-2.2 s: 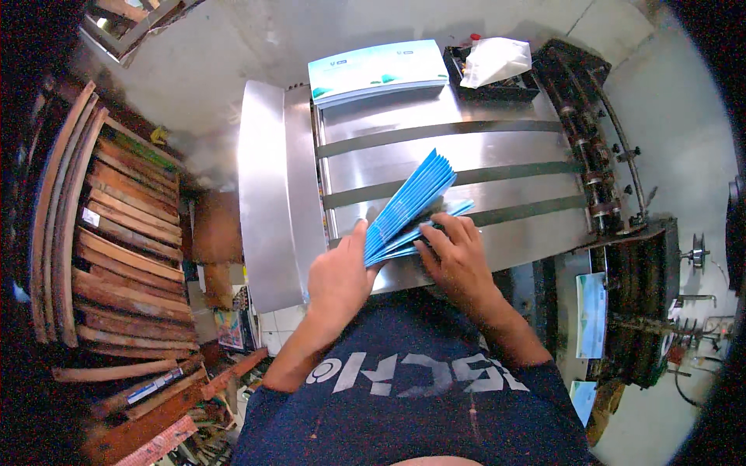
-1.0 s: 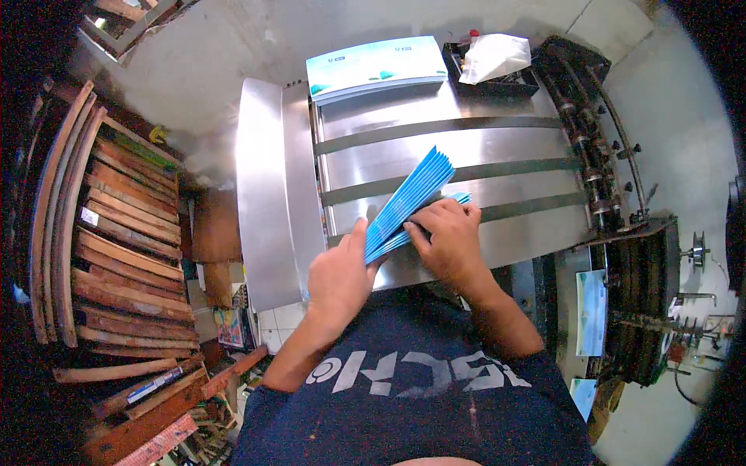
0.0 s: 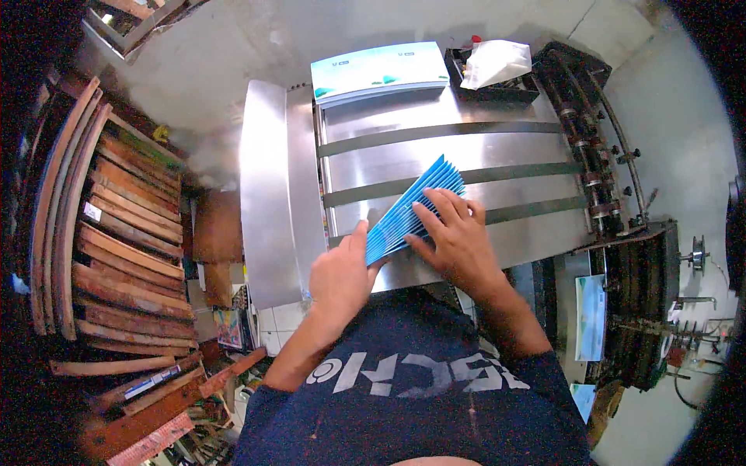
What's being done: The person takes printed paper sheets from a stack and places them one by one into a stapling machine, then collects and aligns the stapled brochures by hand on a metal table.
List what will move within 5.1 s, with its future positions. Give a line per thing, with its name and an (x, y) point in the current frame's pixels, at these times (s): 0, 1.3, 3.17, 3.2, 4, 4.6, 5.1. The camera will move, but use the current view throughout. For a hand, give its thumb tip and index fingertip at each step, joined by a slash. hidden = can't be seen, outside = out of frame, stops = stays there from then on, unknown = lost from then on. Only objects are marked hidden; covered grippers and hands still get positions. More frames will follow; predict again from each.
thick bundle of blue brochures: (410, 213) (398, 227) (402, 233) (401, 233) (413, 222) (415, 226) (425, 225)
left hand: (382, 262)/(360, 223) (383, 261)/(363, 221) (379, 269)/(383, 228) (378, 269)/(382, 227) (382, 272)/(376, 225) (392, 285)/(375, 232) (392, 273)/(382, 232)
right hand: (412, 238)/(421, 206) (419, 221)/(421, 215) (416, 222)/(418, 207) (415, 218)/(418, 202) (555, 204)/(567, 189) (442, 261)/(438, 246) (572, 219)/(575, 215)

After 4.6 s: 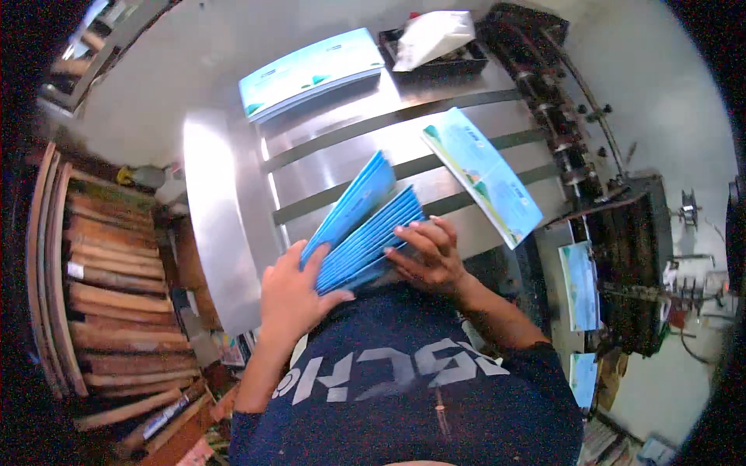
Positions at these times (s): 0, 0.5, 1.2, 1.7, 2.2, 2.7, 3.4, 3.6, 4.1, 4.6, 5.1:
thick bundle of blue brochures: (364, 233) (373, 230) (360, 234) (358, 232) (358, 233) (372, 232) (360, 247) (356, 245) (377, 248) (372, 241) (344, 265)
small bundle of blue brochures: (484, 177) (491, 178) (483, 177) (483, 177) (483, 177) (502, 182) (481, 171) stops
left hand: (350, 297)/(323, 246) (347, 286)/(330, 245) (333, 277)/(328, 250) (328, 276)/(327, 248) (331, 278)/(326, 248) (342, 282)/(333, 252) (343, 283)/(337, 255) (343, 282)/(338, 258) (344, 286)/(338, 259) (328, 278)/(328, 245) (296, 304)/(250, 266)
right hand: (400, 263)/(390, 250) (545, 191)/(548, 186) (390, 259)/(390, 248) (388, 257)/(391, 247) (396, 254)/(393, 247) (562, 176)/(557, 169) (374, 216)/(379, 208) (377, 220)/(380, 211) (488, 161)/(485, 149) (421, 250)/(417, 191) (410, 262)/(415, 220)

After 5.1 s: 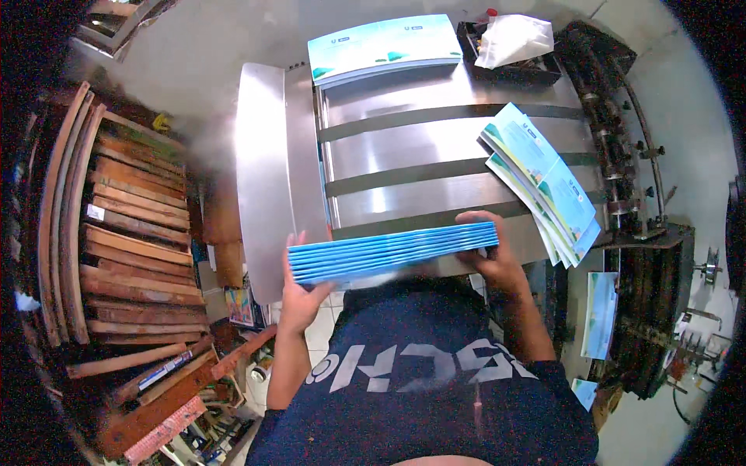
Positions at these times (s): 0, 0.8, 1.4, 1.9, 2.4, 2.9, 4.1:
thick bundle of blue brochures: (394, 252) (408, 249) (433, 207) (399, 240) (422, 227) (437, 234) (409, 262)
small bundle of blue brochures: (542, 183) (542, 183) (542, 183) (542, 183) (542, 183) (521, 192) (511, 170)
left hand: (336, 283)/(292, 236) (349, 279)/(305, 229) (348, 272)/(303, 209) (334, 251)/(311, 211) (353, 209)/(348, 195) (389, 201)/(384, 190) (339, 271)/(335, 256)
right hand: (459, 261)/(473, 220) (472, 251)/(500, 204) (525, 207)/(535, 192) (474, 251)/(478, 239) (539, 201)/(543, 174) (524, 204)/(534, 172) (532, 180)/(526, 160)

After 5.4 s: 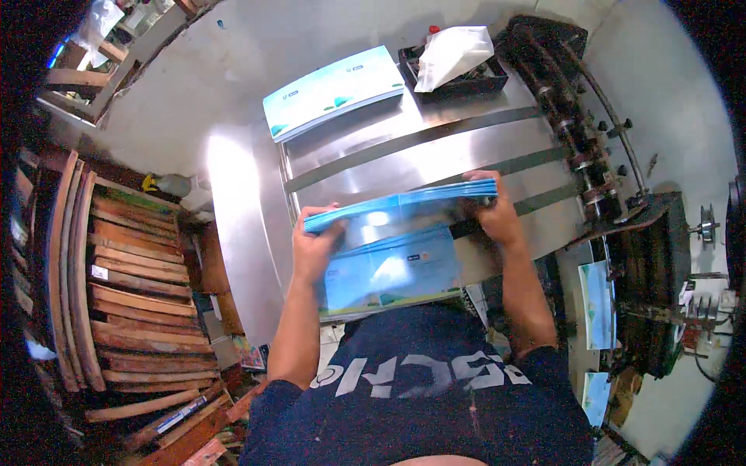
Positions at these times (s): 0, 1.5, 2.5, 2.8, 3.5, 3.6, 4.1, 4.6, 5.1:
thick bundle of blue brochures: (390, 274) (372, 254) (498, 406) (531, 427) (503, 450) (509, 450) (524, 427) (527, 432) (512, 444)
small bundle of blue brochures: (401, 207) (371, 277) (476, 418) (509, 431) (481, 444) (488, 445) (509, 432) (503, 436) (492, 435)
left hand: (344, 224)/(332, 214) (320, 287)/(308, 275) (413, 371)/(400, 358) (495, 406)/(506, 389) (488, 421)/(494, 409) (492, 422)/(498, 411) (508, 413)/(508, 402) (509, 417)/(514, 410) (491, 423)/(497, 416)
right hand: (461, 202)/(472, 179) (434, 270)/(450, 247) (518, 439)/(530, 438) (519, 453)/(530, 444) outside outside (523, 447)/(527, 444) (522, 450)/(529, 448) (510, 459)/(520, 457)

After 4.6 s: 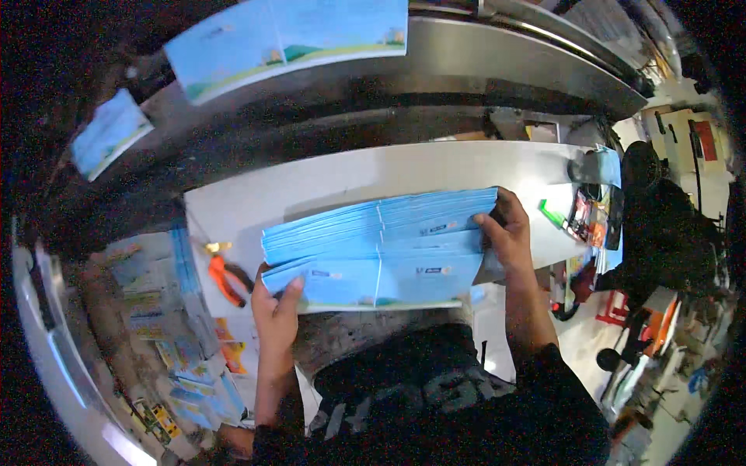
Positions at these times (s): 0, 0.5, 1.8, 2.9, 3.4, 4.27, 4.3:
thick bundle of blue brochures: (380, 221) (394, 274) (385, 286) stops
small bundle of blue brochures: (375, 283) (380, 296) (306, 347) (311, 345) stops
folded blue brochure: hidden hidden (395, 295) (366, 305) (298, 301) (162, 103) (162, 103)
left hand: (296, 280)/(285, 263) (313, 315)/(297, 301) (266, 376)/(259, 366) (269, 365)/(264, 359) (276, 361)/(271, 354) stops
right hand: (476, 218)/(485, 191) (476, 269)/(482, 239) (429, 287)/(417, 264) (420, 228)/(414, 203) (455, 123)/(432, 96) (425, 304)/(405, 261) (426, 304)/(405, 262)

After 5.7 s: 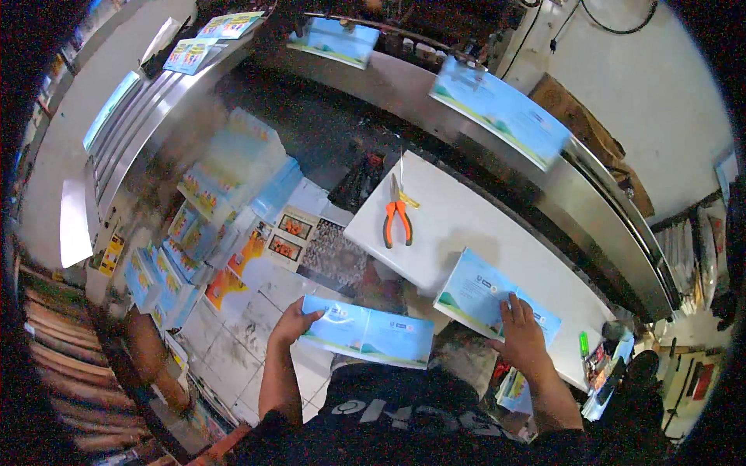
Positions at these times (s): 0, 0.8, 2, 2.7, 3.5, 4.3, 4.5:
folded blue brochure: (498, 298) (590, 101) (395, 66) (395, 66) hidden hidden hidden
folded blue brochure: hidden hidden (597, 127) (519, 125) (519, 125) (519, 125) hidden
folded blue brochure: hidden hidden hidden (495, 297) (571, 98) (432, 76) (432, 76)
folded blue brochure: hidden hidden hidden hidden (498, 302) (494, 295) (542, 263)
right hand: (491, 347)/(506, 304) (612, 155)/(606, 122) (627, 170)/(626, 144) (496, 344)/(507, 303) (597, 153)/(593, 123) (514, 334)/(513, 305) (588, 264)/(586, 253)

